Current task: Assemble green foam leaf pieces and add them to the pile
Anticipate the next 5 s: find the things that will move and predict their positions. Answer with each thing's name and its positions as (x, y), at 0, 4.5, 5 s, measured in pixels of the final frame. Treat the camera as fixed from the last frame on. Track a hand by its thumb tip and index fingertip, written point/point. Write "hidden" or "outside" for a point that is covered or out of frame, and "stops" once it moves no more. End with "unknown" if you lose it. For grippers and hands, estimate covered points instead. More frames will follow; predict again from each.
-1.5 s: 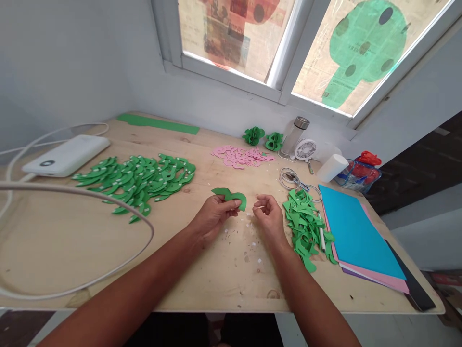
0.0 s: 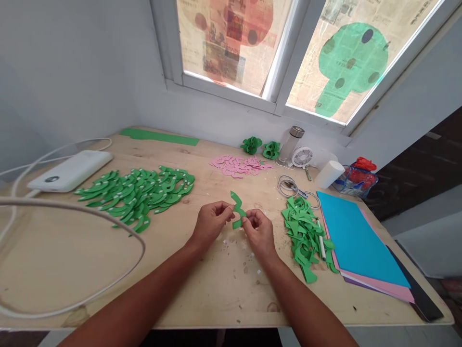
plain green foam leaf piece: (238, 209) (243, 226) (245, 226)

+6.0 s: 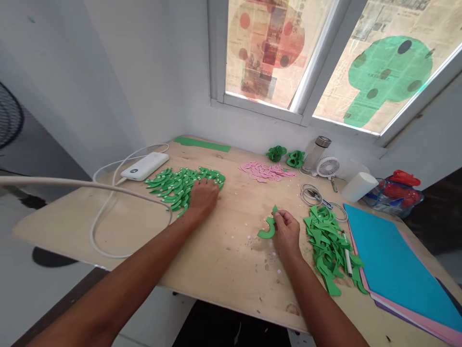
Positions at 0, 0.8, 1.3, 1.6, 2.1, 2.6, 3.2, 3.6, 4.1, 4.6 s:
green foam leaf piece with white tape dots: hidden hidden (239, 191) (265, 206) (267, 213) (262, 214) (259, 214) (256, 216) (260, 214) (261, 216)
left hand: (217, 194)/(216, 193) (218, 194)/(215, 192) (232, 196)/(232, 198) (257, 210)/(256, 215) (264, 211)/(270, 211) (271, 206)/(270, 206) (267, 205)/(267, 208) (265, 202)/(261, 208) (266, 201)/(262, 207) (266, 204)/(263, 201)
right hand: (275, 212)/(272, 215) (274, 213)/(271, 216) (272, 213)/(269, 216) (273, 211)/(271, 212) (275, 206)/(274, 208) (273, 206)/(270, 207) (266, 210)/(263, 211) (262, 212)/(259, 215) (267, 210)/(264, 213) (270, 210)/(266, 211)

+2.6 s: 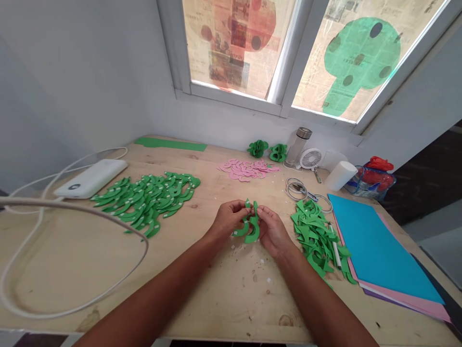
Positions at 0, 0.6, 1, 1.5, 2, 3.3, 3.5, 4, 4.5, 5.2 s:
plain green foam leaf piece: (254, 222) (248, 226) (245, 230) (249, 227) (251, 227) (249, 226) (249, 225) stops
left hand: (255, 211)/(254, 210) (250, 211)/(251, 213) (248, 207)/(244, 214) (248, 206)/(245, 212) (249, 210)/(246, 205) (249, 212)/(252, 211) (249, 212)/(252, 213) (249, 212)/(248, 215) (249, 212)/(248, 215) (247, 210)/(246, 211)
right hand: (257, 211)/(255, 212) (250, 216)/(247, 217) (246, 219)/(242, 222) (251, 216)/(248, 219) (254, 215)/(250, 216) (253, 219)/(247, 221) (252, 220)/(247, 222) (250, 223)/(243, 224) stops

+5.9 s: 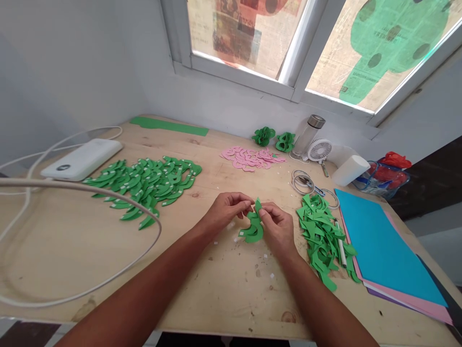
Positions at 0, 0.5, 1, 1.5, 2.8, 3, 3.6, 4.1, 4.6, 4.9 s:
plain green foam leaf piece: (256, 222) (260, 219) (264, 216) stops
green foam leaf piece with white tape dots: (251, 218) (255, 217) (255, 206) (261, 216) stops
left hand: (254, 204)/(256, 207) (257, 212)/(255, 217) (254, 203)/(252, 208) (260, 214)/(255, 219) stops
right hand: (260, 212)/(253, 212) (263, 209)/(259, 213) (268, 205)/(263, 207) stops

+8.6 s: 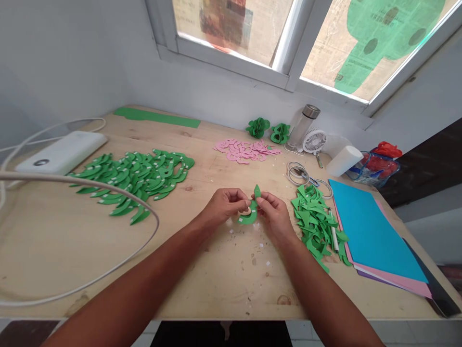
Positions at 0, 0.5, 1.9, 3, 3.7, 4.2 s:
plain green foam leaf piece: (254, 206) (253, 205) (251, 196) (258, 192) stops
green foam leaf piece with white tape dots: (253, 206) (253, 205) (250, 196) (257, 192) stops

